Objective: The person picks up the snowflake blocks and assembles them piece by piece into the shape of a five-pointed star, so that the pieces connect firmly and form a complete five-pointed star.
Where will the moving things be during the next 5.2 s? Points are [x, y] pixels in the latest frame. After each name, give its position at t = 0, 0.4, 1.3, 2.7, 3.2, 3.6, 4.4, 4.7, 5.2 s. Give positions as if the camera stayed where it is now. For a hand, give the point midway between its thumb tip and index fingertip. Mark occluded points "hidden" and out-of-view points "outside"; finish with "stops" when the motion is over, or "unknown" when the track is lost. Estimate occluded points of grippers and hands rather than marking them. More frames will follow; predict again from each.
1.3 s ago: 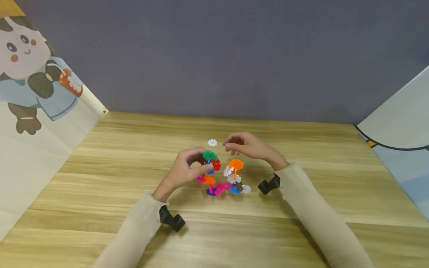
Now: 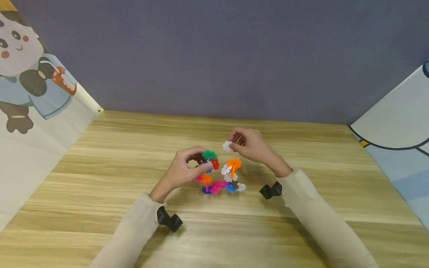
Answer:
white snowflake block: [228, 146] [226, 156] [224, 166] [223, 165] [222, 169] [221, 167] [219, 163] [218, 162] [215, 161]
right hand: [231, 145] [232, 155] [225, 166] [225, 168] [226, 172] [232, 168] [231, 170] [231, 169] [229, 167]

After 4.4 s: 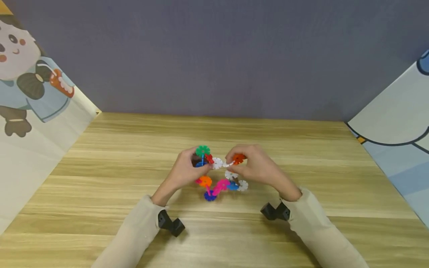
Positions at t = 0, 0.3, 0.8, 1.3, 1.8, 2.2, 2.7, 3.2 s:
white snowflake block: [217, 162] [215, 160] [213, 159] [212, 157] [217, 156] [229, 141] [230, 145] [228, 152]
multicolored snowflake block star assembly: [219, 174] [217, 172] [214, 168] [213, 168] [217, 167] [222, 155] [222, 156] [220, 163]
left hand: [213, 165] [212, 164] [210, 164] [210, 164] [210, 157] [201, 152] [200, 148] [195, 152]
right hand: [229, 168] [228, 167] [226, 166] [224, 165] [228, 159] [239, 145] [242, 148] [241, 153]

